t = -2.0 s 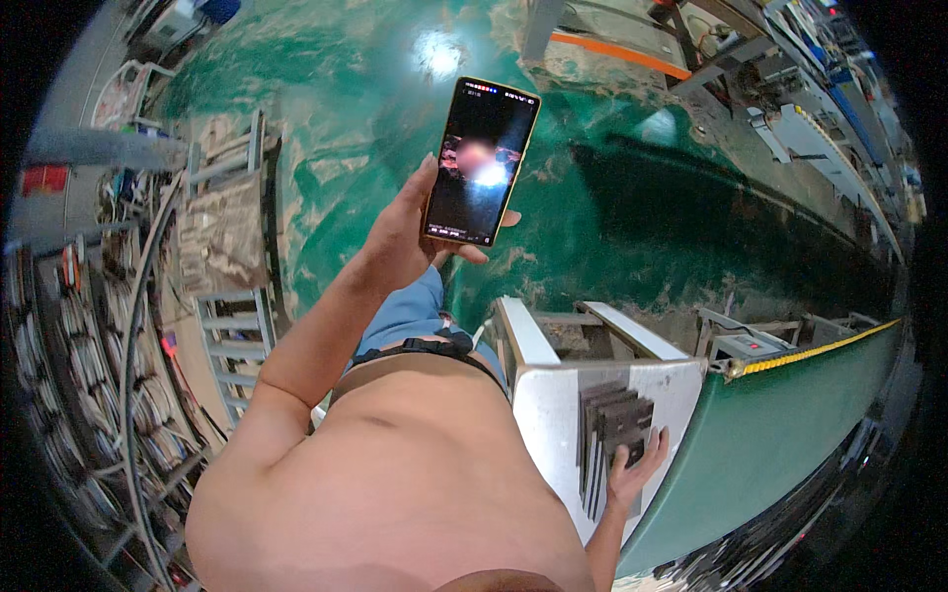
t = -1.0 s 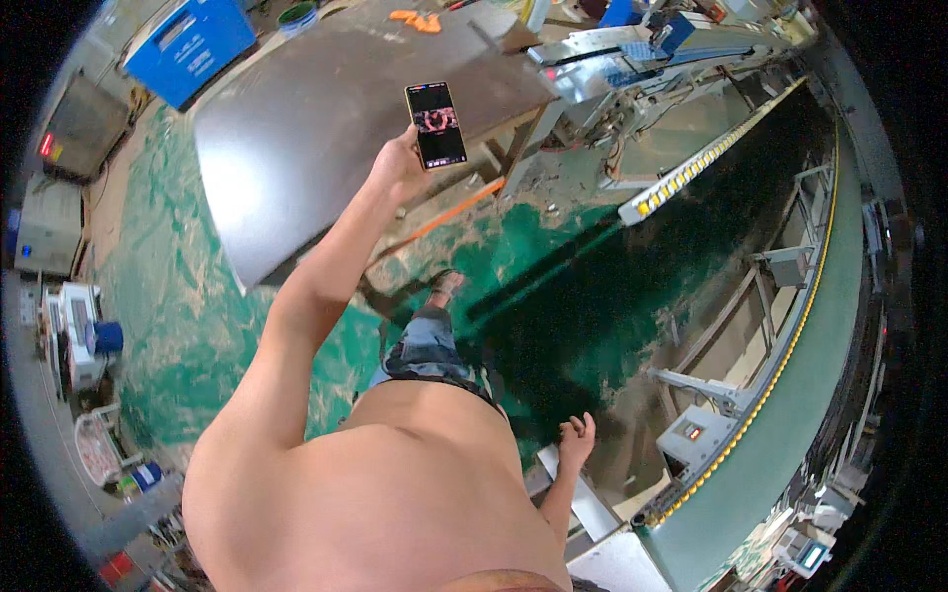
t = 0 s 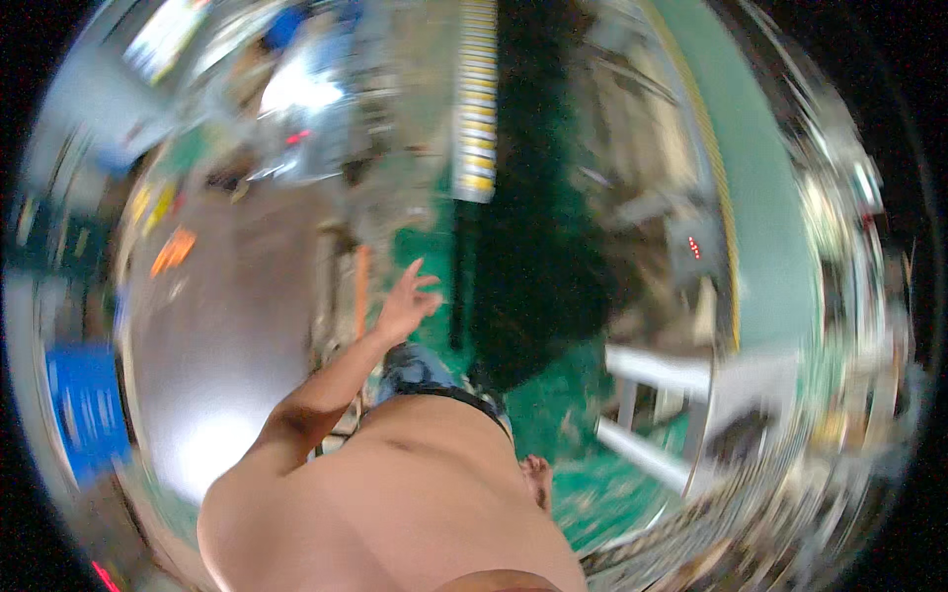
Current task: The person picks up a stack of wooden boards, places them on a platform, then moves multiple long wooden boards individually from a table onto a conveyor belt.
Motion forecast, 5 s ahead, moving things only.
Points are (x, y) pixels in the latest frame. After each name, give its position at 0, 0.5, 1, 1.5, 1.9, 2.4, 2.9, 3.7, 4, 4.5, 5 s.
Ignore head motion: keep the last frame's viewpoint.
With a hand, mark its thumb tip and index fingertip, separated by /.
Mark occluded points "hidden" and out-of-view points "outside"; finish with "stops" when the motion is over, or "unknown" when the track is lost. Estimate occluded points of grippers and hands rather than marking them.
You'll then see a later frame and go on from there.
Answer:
stack of short dark boards: (738, 438) (738, 438) (738, 438) (753, 437) (753, 445) (764, 453) (786, 437) (834, 385) (845, 348) (854, 281) (841, 227)
left hand: (437, 292)/(431, 272) (639, 421)/(633, 413) (749, 403)/(729, 400) (724, 443)/(708, 435) (738, 387)/(731, 387) (752, 400)/(744, 399) (779, 390)/(770, 392) (815, 354)/(807, 359) (825, 321)/(819, 327) (828, 262)/(826, 267) (811, 214)/(807, 220)
right hand: (540, 458)/(536, 457) (582, 494)/(579, 488) (669, 481)/(666, 476) (694, 479)/(684, 472) (738, 471)/(735, 457) (755, 461)/(748, 452) (771, 445)/(765, 437) (819, 398)/(812, 395) (831, 358)/(823, 356) (842, 293)/(834, 293) (830, 235)/(823, 236)

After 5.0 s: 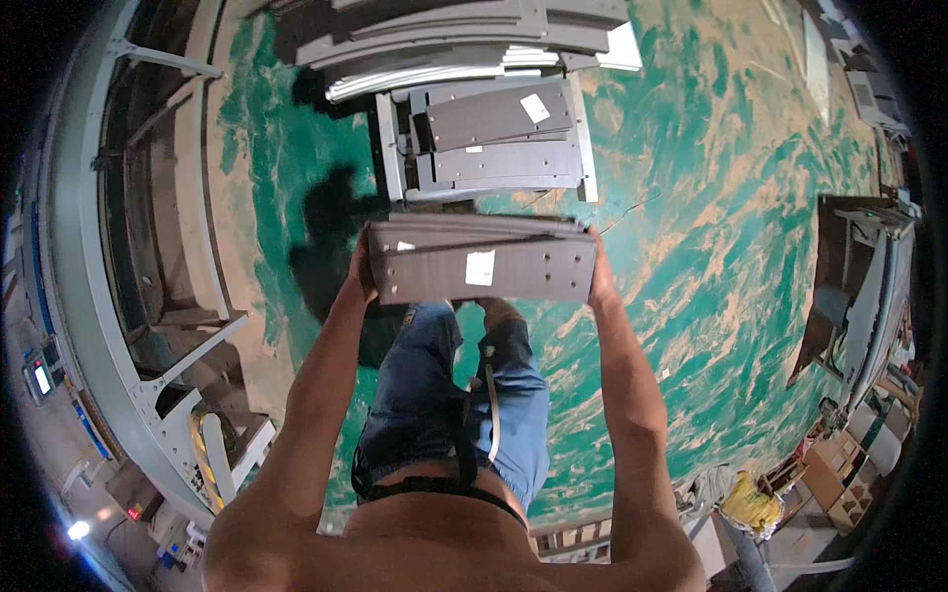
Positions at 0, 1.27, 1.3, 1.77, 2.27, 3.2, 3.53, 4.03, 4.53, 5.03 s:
stack of short dark boards: (481, 262) (531, 113) (532, 113) (541, 103) (638, 148) (638, 148) hidden hidden hidden hidden
left hand: (370, 219)/(397, 226) (374, 186)/(402, 185) (374, 189)/(403, 188) (372, 177)/(397, 179) (389, 193)/(418, 203) (687, 224)/(667, 224) (669, 204)/(657, 192) (782, 258)/(772, 247) (827, 233)/(821, 229) (875, 261)/(869, 262)
right hand: (599, 230)/(565, 233) (591, 166)/(572, 175) (592, 167)/(572, 176) (589, 148)/(570, 161) (581, 279)/(576, 277) (625, 400)/(619, 397) (685, 409)/(677, 411) (693, 394)/(685, 395) (797, 363)/(793, 362) (867, 327)/(863, 321)

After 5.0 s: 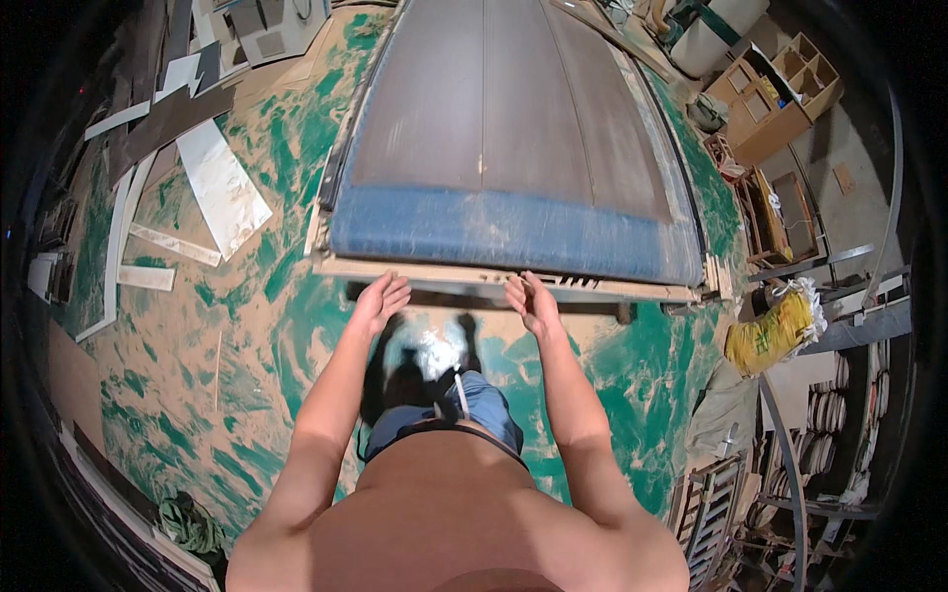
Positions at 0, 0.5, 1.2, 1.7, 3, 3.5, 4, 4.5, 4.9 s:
long gray-brown board: (431, 86) (431, 86) (450, 88) (431, 129) (410, 137) stops
long gray-brown board: (527, 89) (527, 89) (547, 82) (538, 125) (554, 134) (559, 133) (553, 139) (490, 140) (460, 146)
left hand: (395, 275)/(405, 278) (417, 219)/(418, 235) (420, 240)/(420, 246) (424, 320)/(432, 329) (452, 309)/(454, 320) (531, 281)/(513, 275) (542, 277)/(519, 271) (425, 274)/(418, 284) (398, 315)/(401, 323)
right hand: (536, 279)/(526, 279) (529, 225)/(513, 233) (526, 245)/(513, 254) (538, 325)/(520, 334) (595, 302)/(581, 318) (561, 294)/(535, 305) (556, 292)/(530, 303) (557, 286)/(542, 301) (546, 306)/(540, 333)

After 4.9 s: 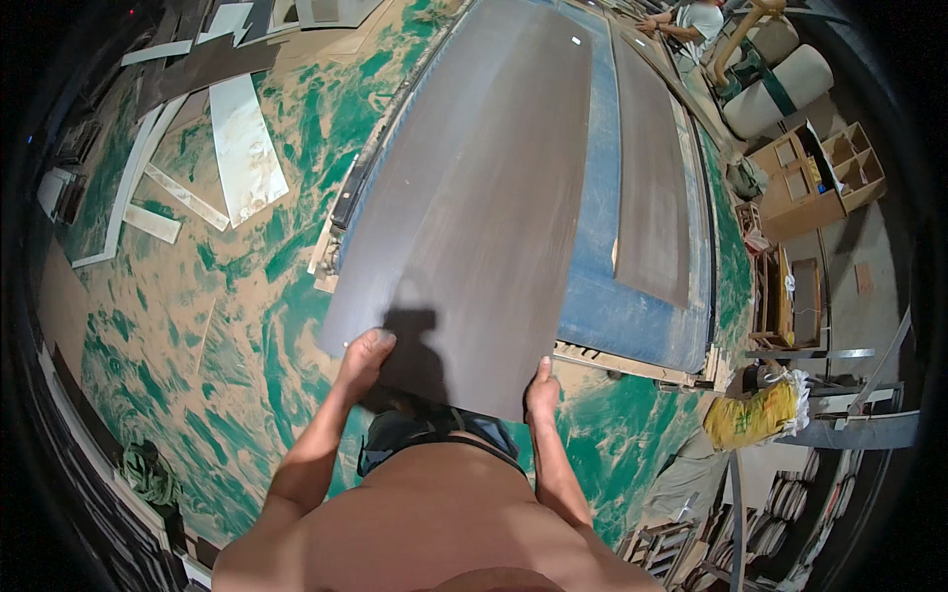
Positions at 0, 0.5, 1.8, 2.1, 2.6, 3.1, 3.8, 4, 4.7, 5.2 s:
long gray-brown board: (501, 178) (476, 163) (461, 127) stops
long gray-brown board: (650, 166) (650, 166) (645, 189) (643, 180) (621, 156) (645, 185) (577, 204) (562, 213) (447, 257) (431, 286)
left hand: (396, 343)/(398, 351) (378, 331)/(385, 334) (548, 287)/(537, 273) (590, 266)/(567, 256) (543, 240)/(530, 250) (643, 295)/(612, 285) (516, 294)/(504, 292) (485, 314)/(475, 309) (276, 363)/(284, 357) (284, 407)/(292, 396)
right hand: (549, 360)/(535, 381) (537, 338)/(531, 359) (659, 300)/(676, 295) (649, 294)/(662, 294) (622, 291)/(624, 288) (578, 319)/(557, 322) (555, 354)/(543, 360) (556, 358)/(537, 360) (386, 435)/(391, 437) (392, 466)/(398, 469)

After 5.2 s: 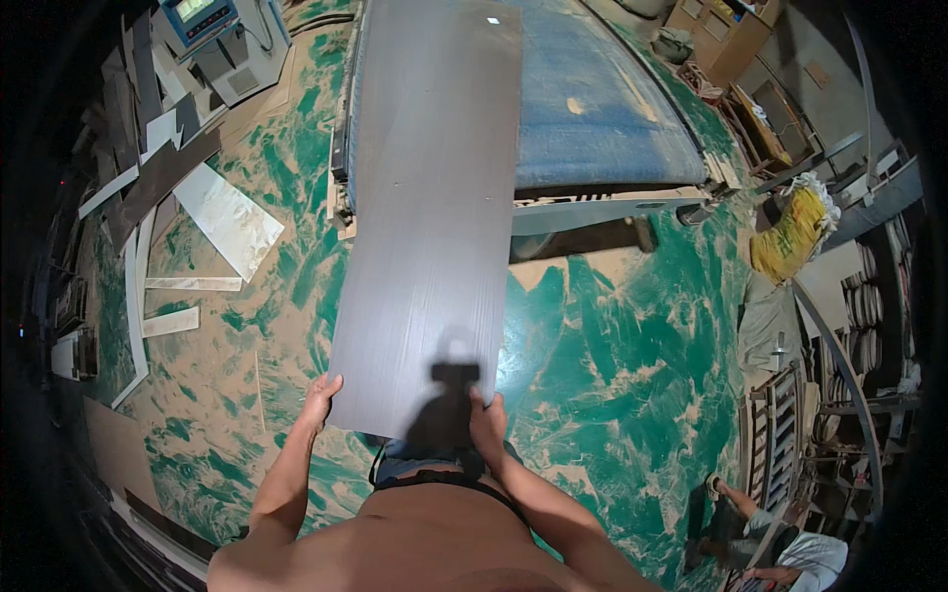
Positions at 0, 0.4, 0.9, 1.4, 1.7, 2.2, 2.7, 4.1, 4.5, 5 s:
long gray-brown board: (434, 192) (439, 196) (443, 177) (421, 135) (421, 129) (421, 109) (428, 128) (501, 266) (476, 247) (488, 314)
left hand: (345, 375)/(350, 369) (378, 390)/(384, 384) (404, 359)/(410, 359) (378, 306)/(369, 312) (388, 312)/(370, 313) (371, 250)/(366, 265) (378, 218)/(378, 237) (444, 275)/(461, 298) (444, 342)/(440, 352) (359, 121)/(372, 137)
right hand: (478, 390)/(487, 398) (511, 383)/(526, 386) (539, 330)/(556, 334) (543, 293)/(531, 303) (515, 313)/(498, 316) (484, 259)/(472, 263) (480, 237)/(484, 250) (665, 469)/(672, 481) (606, 339)/(594, 358) (585, 361)/(576, 374)

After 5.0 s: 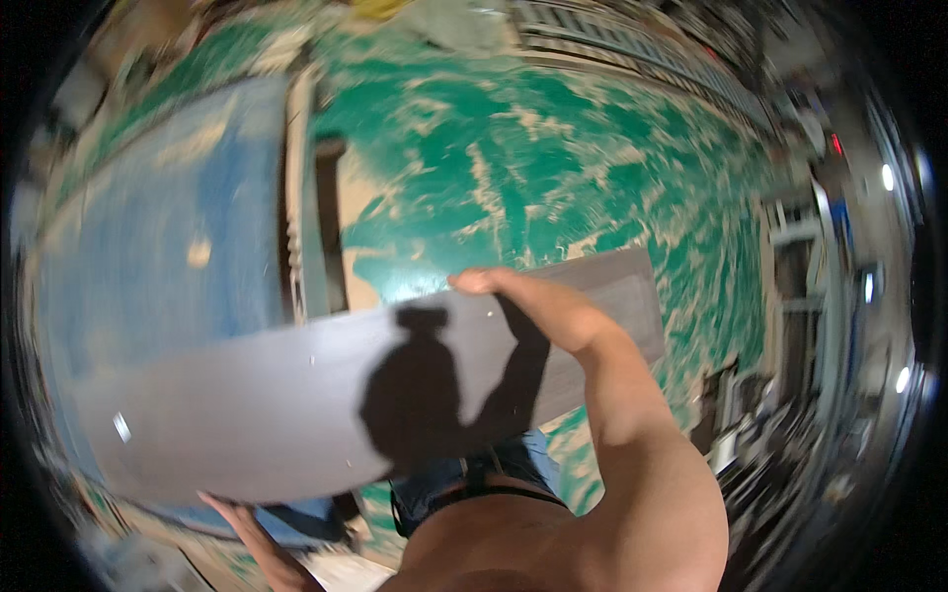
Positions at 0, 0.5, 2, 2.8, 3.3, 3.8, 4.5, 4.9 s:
long gray-brown board: (388, 388) (488, 361) (740, 257) (778, 224) (788, 184) (789, 156) (804, 151) (812, 158)
left hand: (206, 498)/(217, 478) (289, 456)/(303, 431) (734, 200)/(719, 216) (775, 180)/(763, 195) (791, 140)/(778, 153) (788, 124)/(776, 131) (799, 130)/(794, 141) (809, 143)/(805, 152)
right hand: (451, 280)/(462, 284) (625, 270)/(627, 276) (733, 450)/(722, 457) (783, 359)/(770, 370) (799, 297)/(792, 306) (808, 231)/(802, 235) (821, 187)/(816, 187) (826, 181)/(821, 181)

